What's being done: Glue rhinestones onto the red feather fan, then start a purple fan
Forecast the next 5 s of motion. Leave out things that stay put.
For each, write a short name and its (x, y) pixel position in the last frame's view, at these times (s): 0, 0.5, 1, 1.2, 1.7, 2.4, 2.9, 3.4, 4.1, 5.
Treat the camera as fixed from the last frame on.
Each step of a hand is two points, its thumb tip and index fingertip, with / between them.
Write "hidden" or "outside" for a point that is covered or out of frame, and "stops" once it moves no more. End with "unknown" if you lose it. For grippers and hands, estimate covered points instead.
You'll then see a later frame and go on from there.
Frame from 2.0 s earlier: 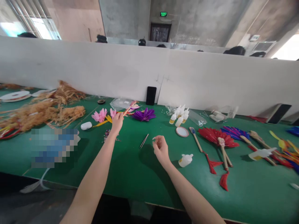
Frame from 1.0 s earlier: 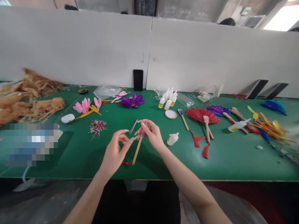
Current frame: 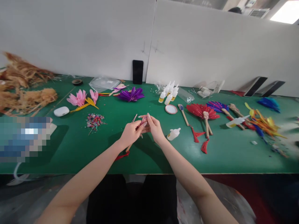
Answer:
wooden fan handle with pink head and red tassel: (135, 136) (138, 139) (137, 131) (138, 130) (137, 131) (119, 124) (120, 125) (115, 125) (115, 123) (129, 127)
small white glue bottle: (174, 134) (174, 134) (174, 134) (174, 134) (174, 134) (173, 134) (177, 122) stops
metal tweezers: (135, 118) (135, 118) (135, 118) (135, 118) (135, 118) (135, 118) (135, 118) (135, 118) (150, 107) (153, 106)
left hand: (146, 124)/(143, 130) (143, 120)/(145, 127) (146, 125)/(149, 124) (145, 124)/(148, 127) (145, 124)/(146, 129) (129, 112)/(127, 115) (125, 111)/(127, 119) (117, 109)/(121, 118) (116, 108)/(119, 115) (128, 109)/(135, 119)
right hand: (147, 114)/(141, 118) (147, 114)/(141, 118) (149, 114)/(144, 119) (148, 114)/(143, 119) (147, 115)/(141, 119) (167, 138)/(174, 131) (169, 125)/(172, 122) (154, 127)/(156, 121) (144, 104)/(145, 105) (122, 139)/(125, 146)

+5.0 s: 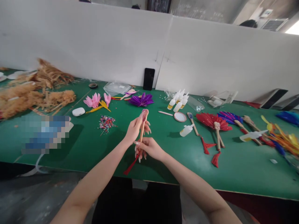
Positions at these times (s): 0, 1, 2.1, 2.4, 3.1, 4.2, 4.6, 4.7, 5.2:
left hand: (143, 115)/(147, 124) (140, 114)/(143, 125) (138, 114)/(142, 123) (138, 113)/(142, 124) (143, 116)/(142, 124) (139, 123)/(135, 132) (138, 124)/(135, 132) (139, 124)/(135, 132) (140, 119)/(139, 127)
right hand: (136, 143)/(137, 150) (138, 139)/(137, 148) (140, 137)/(139, 148) (140, 138)/(139, 148) (139, 138)/(139, 147) (139, 139)/(141, 151) (139, 139)/(141, 151) (140, 138)/(142, 151) (141, 137)/(143, 149)

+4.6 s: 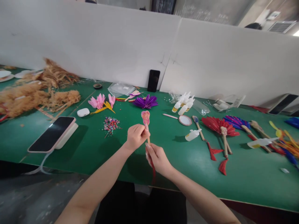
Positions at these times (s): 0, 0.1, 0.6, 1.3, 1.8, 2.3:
wooden fan handle with pink head and red tassel: (148, 133) (148, 133) (149, 132) (149, 131) (148, 131) (159, 127)
left hand: (146, 128)/(142, 136) (146, 128)/(142, 137) (149, 123)/(146, 131) (145, 122)/(143, 130) (137, 119)/(136, 127) (121, 110)/(118, 121)
right hand: (147, 144)/(148, 156) (147, 143)/(149, 156) (148, 142)/(150, 154) (149, 142)/(150, 154) (156, 138)/(154, 151) (161, 136)/(158, 147)

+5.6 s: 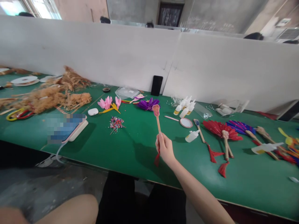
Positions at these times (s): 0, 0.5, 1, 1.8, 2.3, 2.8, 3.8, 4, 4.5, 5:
wooden fan handle with pink head and red tassel: (159, 126) (160, 125) (164, 123) (169, 126) (161, 121) (162, 122) (167, 142) (167, 132) (172, 133) (172, 133)
bunch of purple feathers: (148, 105) (148, 105) (148, 105) (151, 110) (151, 113) (151, 113) (146, 115) (145, 114) (142, 108) (152, 112)
right hand: (160, 133)/(158, 143) (161, 132)/(158, 143) (164, 129)/(161, 139) (167, 127)/(163, 138) (160, 127)/(158, 136) (160, 125)/(158, 135) (167, 139)/(169, 149) (165, 127)/(166, 132) (144, 118)/(145, 118) (152, 116)/(151, 119)

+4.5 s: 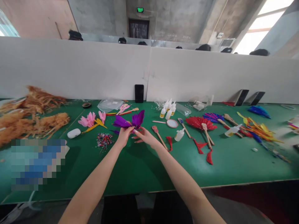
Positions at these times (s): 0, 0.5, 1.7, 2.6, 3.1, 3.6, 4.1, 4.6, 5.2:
bunch of purple feathers: (130, 121) (140, 123) (136, 124) (143, 123) (129, 118) (134, 120) (143, 120) (139, 120) (174, 106)
left hand: (134, 126)/(133, 126) (139, 127)/(139, 124) (131, 121)/(130, 120) (141, 127)/(137, 122) (127, 118)/(122, 119) (131, 123)/(124, 121) (134, 127)/(125, 121) (139, 121)/(139, 122) (180, 111)/(175, 109)
right hand: (134, 131)/(134, 130) (141, 127)/(140, 130) (141, 128)/(140, 127) (142, 128)/(143, 123) (146, 127)/(146, 123) (148, 125)/(146, 128) (163, 119)/(154, 131) (155, 122)/(151, 136) (186, 111)/(177, 121)

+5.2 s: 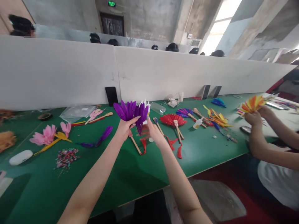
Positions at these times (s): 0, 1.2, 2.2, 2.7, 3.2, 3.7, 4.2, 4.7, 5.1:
bunch of purple feathers: (132, 113) (141, 114) (143, 116) (142, 117) (142, 118) (142, 118) (142, 118) (143, 116) (145, 114)
left hand: (140, 117)/(137, 114) (144, 118)/(137, 114) (147, 122)/(138, 115) (147, 123)/(139, 116) (147, 124)/(138, 116) (146, 124)/(139, 117) (147, 123)/(140, 118) (147, 119)/(142, 118) (150, 118)/(146, 117)
right hand: (147, 116)/(140, 127) (145, 116)/(145, 117) (146, 116)/(144, 117) (147, 115)/(146, 118) (150, 113)/(148, 118) (149, 114)/(149, 117) (147, 115)/(146, 117) (146, 118)/(146, 120) (148, 123)/(148, 121)

